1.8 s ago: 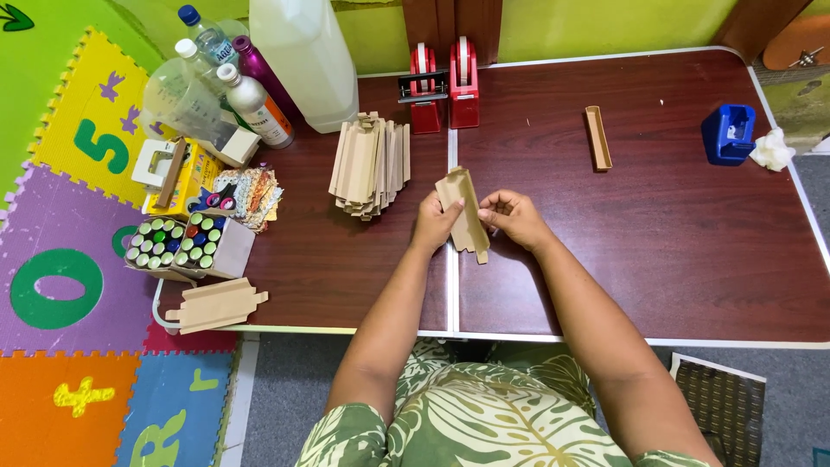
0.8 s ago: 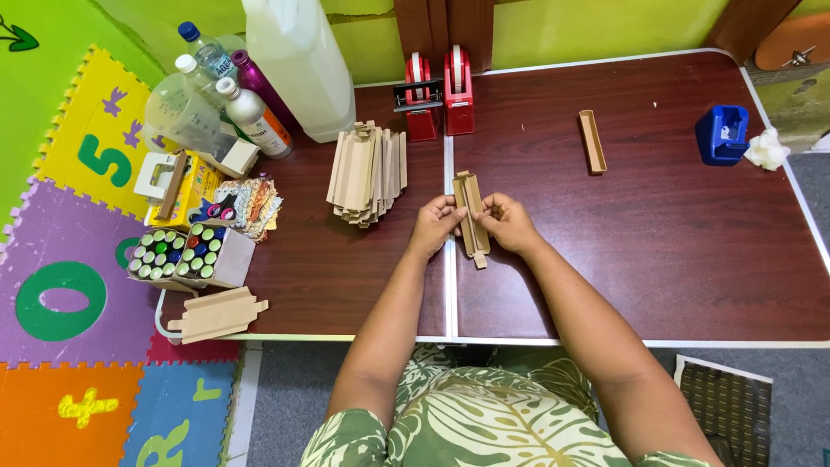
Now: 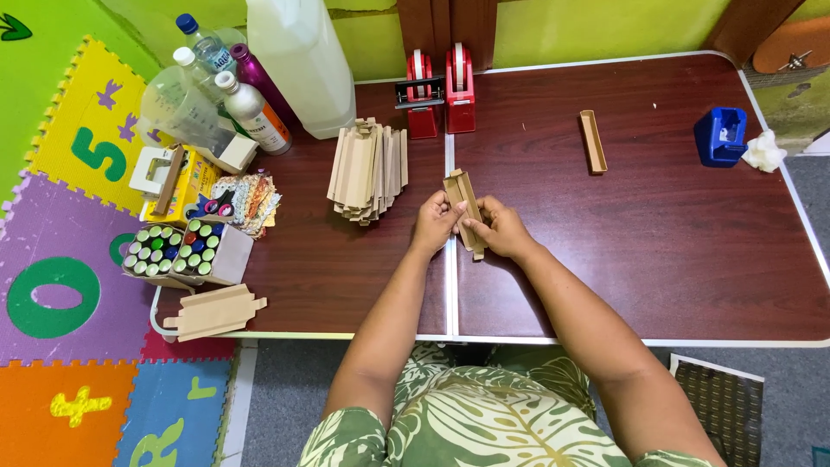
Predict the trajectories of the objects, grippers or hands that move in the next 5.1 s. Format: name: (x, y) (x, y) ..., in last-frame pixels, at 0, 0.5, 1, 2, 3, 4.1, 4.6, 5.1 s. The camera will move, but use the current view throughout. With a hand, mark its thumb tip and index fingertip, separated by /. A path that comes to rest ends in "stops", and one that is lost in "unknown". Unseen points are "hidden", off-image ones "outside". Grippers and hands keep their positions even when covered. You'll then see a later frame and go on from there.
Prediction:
left hand: (468, 203)/(460, 205) (439, 186)/(439, 195) (457, 191)/(456, 191) (453, 196)/(452, 194) (450, 189)/(452, 196) stops

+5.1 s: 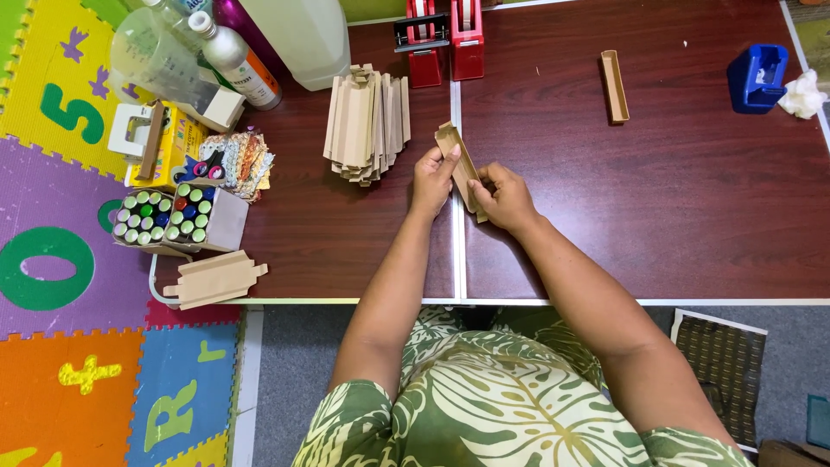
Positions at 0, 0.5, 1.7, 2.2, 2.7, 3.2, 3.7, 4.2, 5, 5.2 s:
left hand: (458, 146)/(459, 155) (447, 141)/(443, 150) (441, 144)/(436, 150) (434, 144)/(430, 150) (435, 143)/(431, 151) (431, 147)/(436, 149) (439, 150)/(441, 152) (440, 150)/(439, 155) (441, 144)/(454, 135) (442, 146)/(453, 139)
right hand: (473, 183)/(475, 178) (470, 186)/(473, 179) (474, 187)/(470, 176) (478, 196)/(465, 167) (477, 189)/(467, 166) (473, 186)/(467, 171) (472, 186)/(468, 169) (461, 198)/(463, 169) (471, 188)/(468, 170) (472, 187)/(468, 171)

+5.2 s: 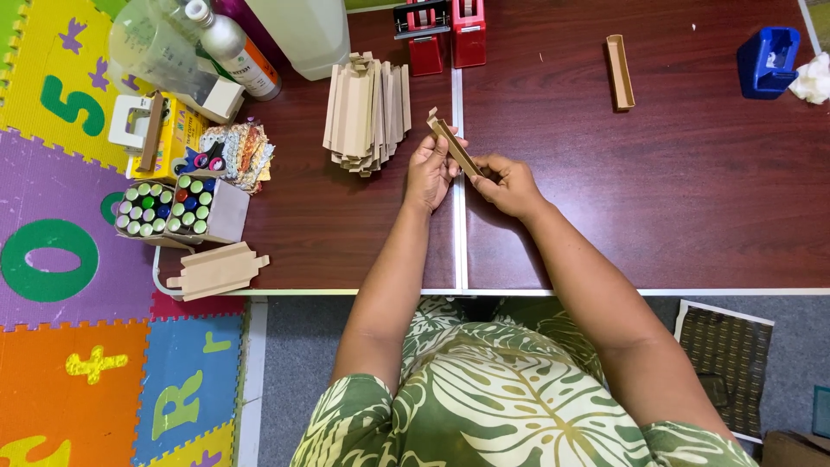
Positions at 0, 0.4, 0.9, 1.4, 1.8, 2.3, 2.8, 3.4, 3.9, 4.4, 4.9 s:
right hand: (473, 178)/(469, 161) (474, 175)/(473, 154) (484, 166)/(487, 157) (479, 177)/(485, 159) (481, 171)/(489, 150) (472, 175)/(472, 164) (473, 174)/(471, 166) (472, 175)/(470, 168) (472, 176)/(470, 168) (471, 176)/(471, 175) (467, 182)/(477, 142)

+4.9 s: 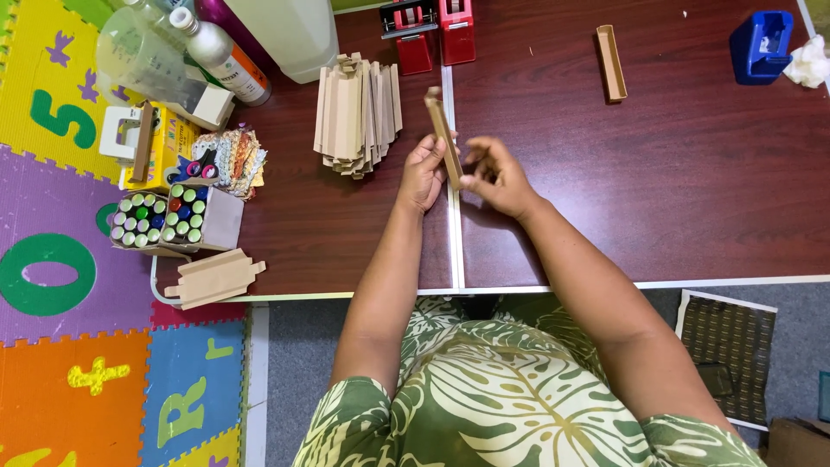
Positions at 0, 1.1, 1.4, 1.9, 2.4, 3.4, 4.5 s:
folded brown cardboard tray: (444, 140) (477, 162) (476, 163) (472, 167) (471, 170) (475, 165) (484, 131)
left hand: (440, 136)/(451, 132) (471, 156)/(481, 149) (472, 158)/(481, 151) (473, 158)/(482, 152) (477, 162)/(483, 153) (473, 156)/(481, 146) (440, 139)/(449, 130)
right hand: (460, 180)/(469, 139) (486, 153)/(501, 124) (494, 148)/(517, 111) (494, 151)/(502, 135) (499, 146)/(503, 143) (498, 144)/(505, 123) (520, 126)/(523, 108)

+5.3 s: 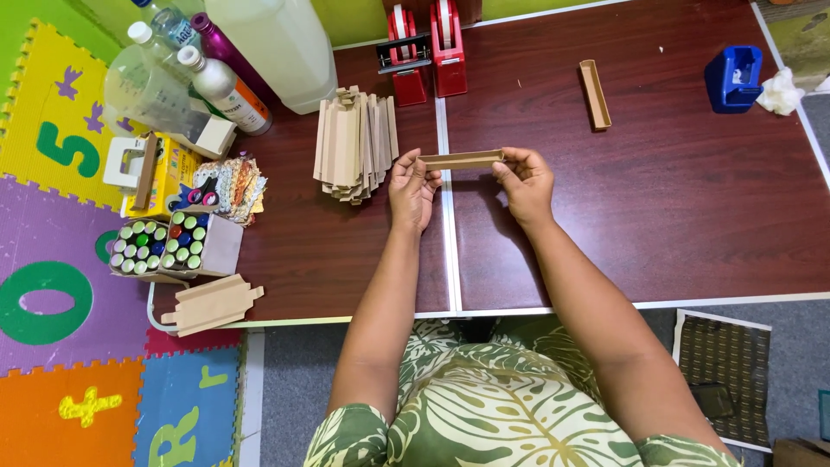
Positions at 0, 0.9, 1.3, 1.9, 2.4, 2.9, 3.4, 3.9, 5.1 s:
folded brown cardboard tray: (595, 95) (595, 95) (595, 95) (595, 95) (595, 95) (595, 95) (595, 95) (595, 95) (495, 145)
right hand: (494, 164)/(503, 147) (503, 160)/(506, 157) (502, 162)/(504, 158) (502, 159)/(505, 155) (498, 160)/(511, 138) (494, 163)/(508, 134) (492, 176)/(495, 158) (487, 185)/(495, 164) (513, 164)/(533, 135)

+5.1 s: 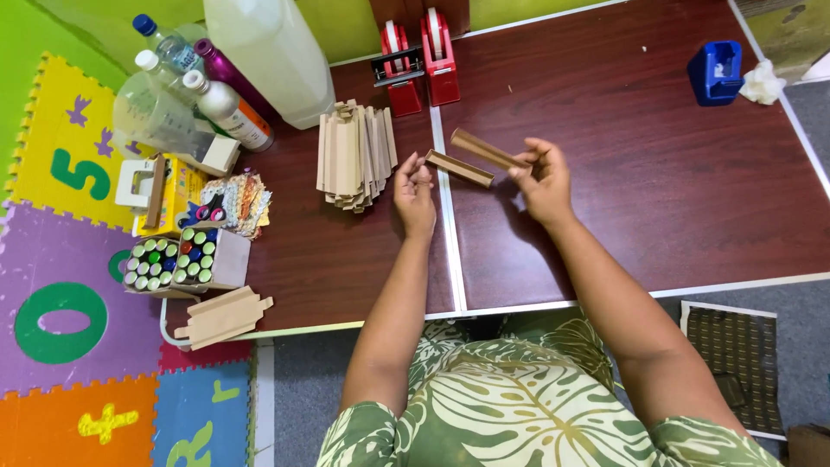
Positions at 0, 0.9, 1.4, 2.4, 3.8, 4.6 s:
folded brown cardboard tray: (459, 169) (459, 169) (459, 169) (459, 169) (459, 169) (524, 123)
folded brown cardboard tray: (490, 152) (476, 174) (469, 170) (473, 168) (587, 117) (587, 117)
left hand: (424, 169)/(414, 154) (435, 176)/(436, 159) (424, 172)/(427, 158) (431, 174)/(429, 158) (429, 172)/(427, 162) (419, 176)/(416, 166)
right hand: (509, 169)/(526, 140) (499, 180)/(506, 162) (503, 178)/(509, 159) (504, 176)/(510, 157) (521, 166)/(533, 147) (542, 151)/(550, 142)

